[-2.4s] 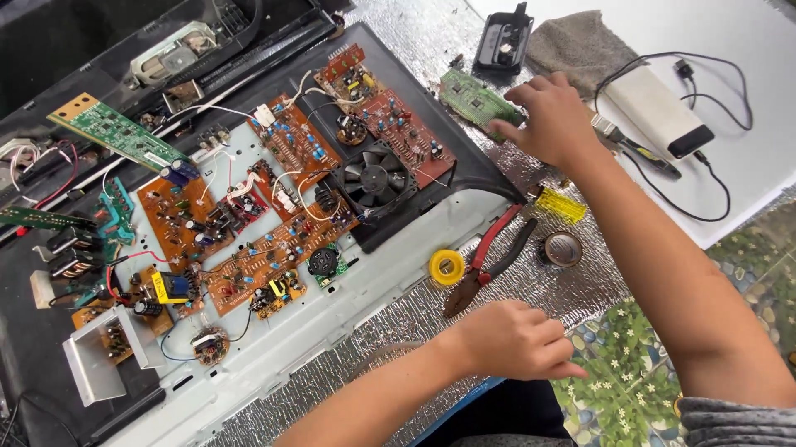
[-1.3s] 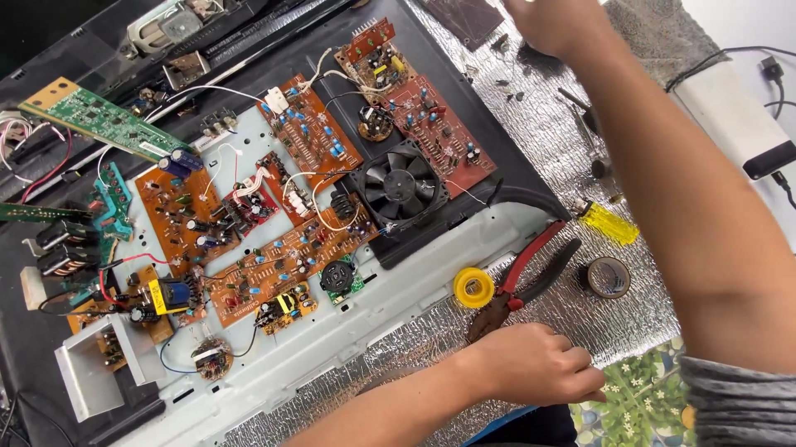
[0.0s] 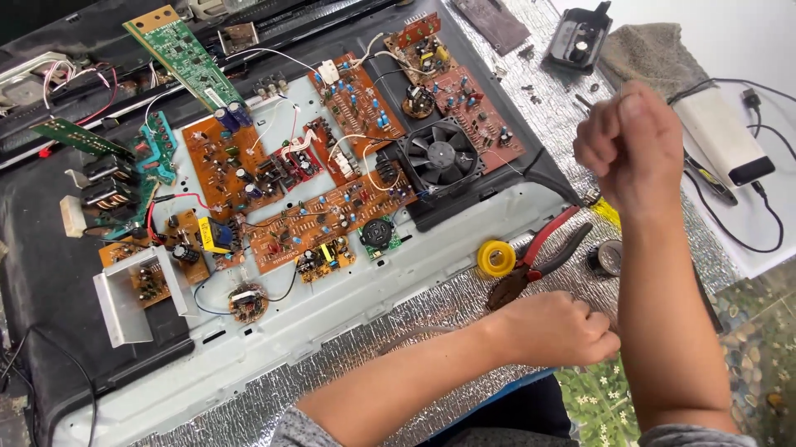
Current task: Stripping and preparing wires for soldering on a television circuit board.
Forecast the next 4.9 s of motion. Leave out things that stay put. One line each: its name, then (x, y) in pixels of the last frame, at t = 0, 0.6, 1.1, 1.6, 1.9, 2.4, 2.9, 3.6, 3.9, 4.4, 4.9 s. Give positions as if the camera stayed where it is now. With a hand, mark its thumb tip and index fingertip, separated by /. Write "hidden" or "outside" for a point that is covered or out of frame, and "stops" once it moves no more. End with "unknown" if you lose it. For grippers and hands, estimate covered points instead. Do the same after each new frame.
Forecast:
short thin wire strand: hidden (573, 185) (566, 155) (550, 148) (545, 150) (546, 155) (525, 182) (514, 179) (514, 178) hidden hidden
left hand: (596, 330)/(585, 340) (568, 186)/(575, 179) (555, 142)/(556, 144) (533, 137)/(532, 148) (529, 137)/(526, 148) (527, 141)/(526, 149) (505, 159)/(503, 173) (500, 146)/(498, 164) (500, 146)/(497, 166) (482, 132)/(476, 139) (458, 151)/(461, 157)
right hand: (626, 105)/(618, 140) (572, 184)/(583, 190) (580, 144)/(575, 148) (567, 154)/(561, 153) (564, 155)/(558, 155) (566, 158)/(560, 155) (530, 184)/(536, 185) (516, 185)/(521, 186) (518, 178)/(523, 179) (554, 161)/(559, 155) (542, 163)/(539, 158)

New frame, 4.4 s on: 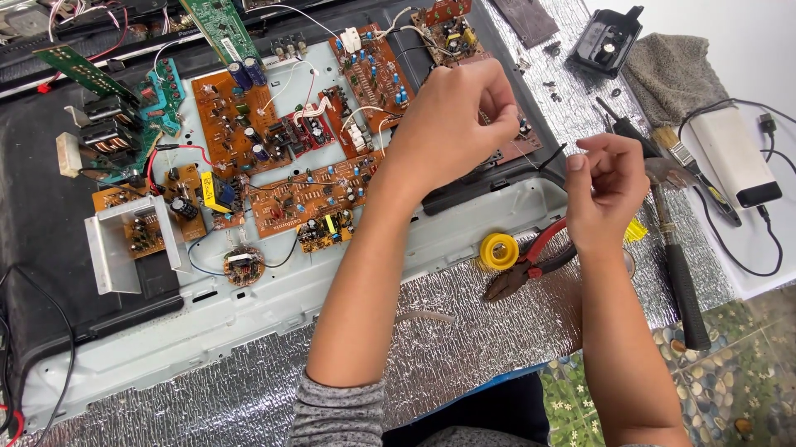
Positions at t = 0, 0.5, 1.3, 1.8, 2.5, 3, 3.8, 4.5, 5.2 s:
short thin wire strand: hidden hidden (499, 148) (503, 144) (505, 140) (504, 142) (508, 137) (514, 139) (516, 139)
left hand: (510, 112)/(502, 119) (478, 132)/(481, 139) (484, 129)/(485, 144) (499, 125)/(494, 129) (499, 128)/(507, 134) (494, 129)/(503, 143) (495, 135)/(510, 135) (512, 145)/(509, 143) (501, 140)/(510, 138)
right hand: (576, 153)/(581, 149) (563, 155)/(559, 151) (501, 157)/(506, 148) (512, 146)/(508, 148) (508, 144)/(508, 142) (507, 142)/(509, 142) (512, 142)/(507, 150) (512, 145)/(510, 151) (524, 140)/(516, 153)

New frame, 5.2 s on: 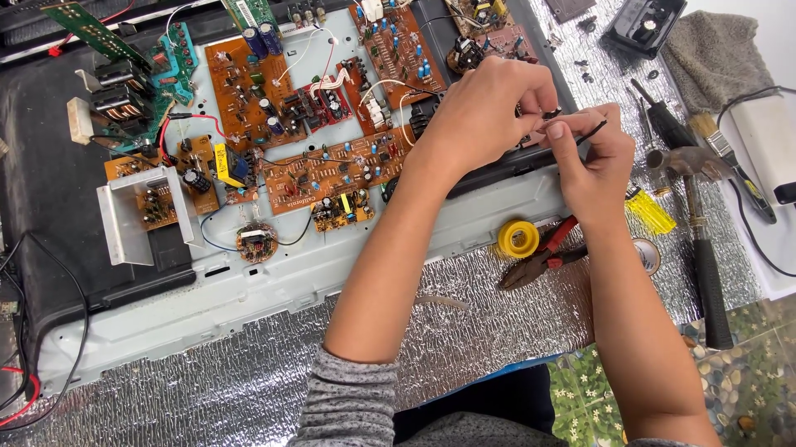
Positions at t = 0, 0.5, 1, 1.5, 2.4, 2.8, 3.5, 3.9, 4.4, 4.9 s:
short thin wire strand: (547, 119) (544, 126) (610, 151) (622, 147) (619, 160) (705, 117) (660, 112) (645, 110) (655, 109) (646, 143)
left hand: (531, 120)/(541, 118) (517, 109)/(521, 105) (599, 123)/(612, 128) (610, 137)/(608, 136) (598, 157)/(588, 164) (598, 68)/(571, 93) (585, 75)/(555, 91) (574, 88)/(549, 99) (577, 89)/(552, 97) (644, 134)/(616, 132)
right hand: (555, 121)/(545, 135) (561, 122)/(548, 140) (610, 181)/(620, 147) (618, 151)/(617, 154) (639, 157)/(640, 162) (702, 129)/(695, 129) (664, 118)/(653, 126) (648, 112)/(619, 150) (659, 112)/(644, 126) (652, 152)/(640, 156)

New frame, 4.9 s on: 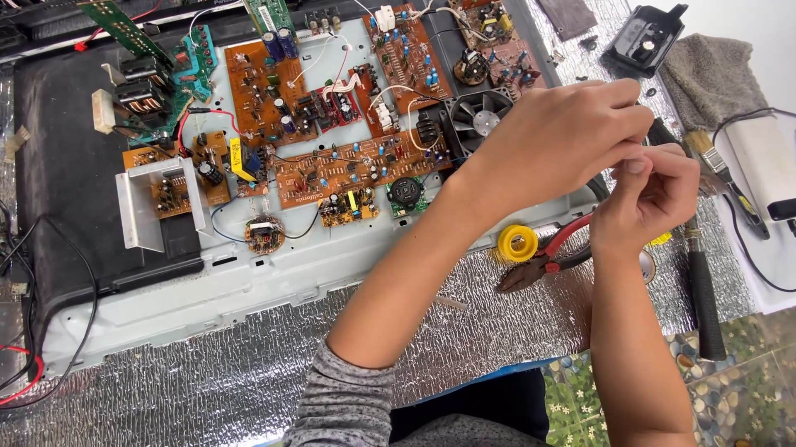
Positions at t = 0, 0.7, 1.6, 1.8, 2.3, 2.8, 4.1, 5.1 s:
short thin wire strand: (639, 151) (628, 147) (620, 165) (629, 159) (623, 153) (624, 142) (634, 142) hidden
left hand: (638, 143)/(611, 140) (615, 129)/(601, 129) (615, 133)/(595, 135) (622, 131)/(603, 132) (619, 132)/(596, 132) (611, 134)/(593, 134) (629, 114)/(598, 117) outside
right hand: (645, 160)/(635, 165) (646, 155)/(633, 163) (640, 172)/(614, 180) (647, 164)/(618, 178) (643, 154)/(626, 159) (633, 148)/(633, 152) (648, 152)/(635, 153) (693, 150)/(664, 152)

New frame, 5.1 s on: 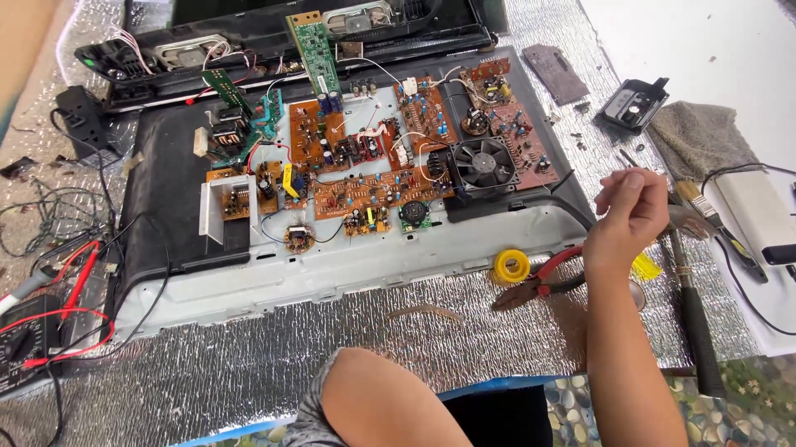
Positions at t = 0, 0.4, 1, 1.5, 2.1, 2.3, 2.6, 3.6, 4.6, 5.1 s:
bent wire with black sleeve: (552, 190) (552, 190) (552, 190) (552, 190) (552, 190) (552, 190) (552, 190) (552, 190) (524, 198) (511, 202)
left hand: (667, 351)/(665, 389) (500, 323)/(489, 315) (438, 288)/(431, 260) (426, 269)/(422, 265) (423, 271)/(424, 273) (426, 272)/(425, 274) (425, 273)/(423, 275) (426, 276)/(421, 275) (425, 278)/(423, 280) (428, 281)/(426, 279)
right hand: (638, 177)/(618, 181) (628, 179)/(621, 180) (455, 264)/(454, 263) (456, 262)/(454, 259) (451, 263)/(447, 265) (451, 262)/(448, 266) (451, 267)/(451, 268) (562, 172)/(573, 169) (522, 194)/(522, 189) (511, 199)/(511, 197)

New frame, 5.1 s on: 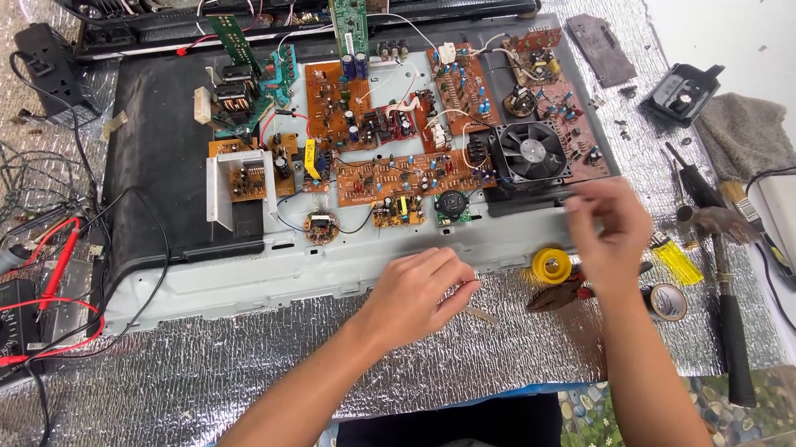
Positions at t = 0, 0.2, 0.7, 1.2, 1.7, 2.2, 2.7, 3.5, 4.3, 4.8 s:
bent wire with black sleeve: (568, 200) (560, 203) (570, 200) (598, 194) (577, 206) (555, 218) (531, 231) (548, 222) (604, 182) (595, 189)
right hand: (571, 197)/(572, 195) (567, 201)/(568, 200) (575, 192)/(581, 195) (605, 182)/(609, 182) (692, 205)/(595, 164) (676, 214)/(558, 170) (682, 213)/(561, 179) (559, 191)/(558, 176) (567, 159)/(562, 159) (569, 165)/(563, 160)

